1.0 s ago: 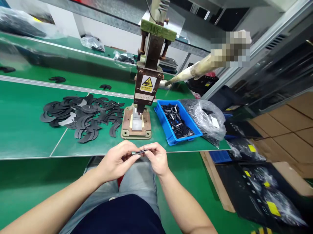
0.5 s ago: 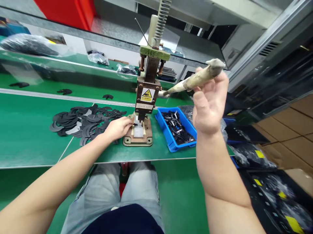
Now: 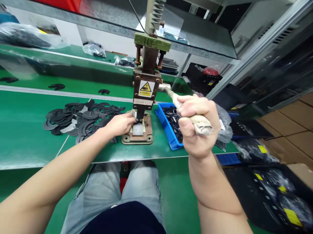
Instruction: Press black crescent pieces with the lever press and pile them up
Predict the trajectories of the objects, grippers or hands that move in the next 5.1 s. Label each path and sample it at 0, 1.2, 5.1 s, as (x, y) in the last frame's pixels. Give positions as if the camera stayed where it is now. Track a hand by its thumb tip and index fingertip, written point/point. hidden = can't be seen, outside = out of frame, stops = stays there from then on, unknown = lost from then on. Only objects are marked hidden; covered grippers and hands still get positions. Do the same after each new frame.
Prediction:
black crescent piece: (136, 118) (118, 128) (116, 122)
cream wrapped press lever: (180, 104) (171, 115) (170, 112)
left hand: (133, 123)/(137, 123) (121, 123)/(115, 129) (120, 120)/(115, 123)
right hand: (180, 119)/(183, 118) (167, 137)/(169, 138) (165, 134)/(170, 134)

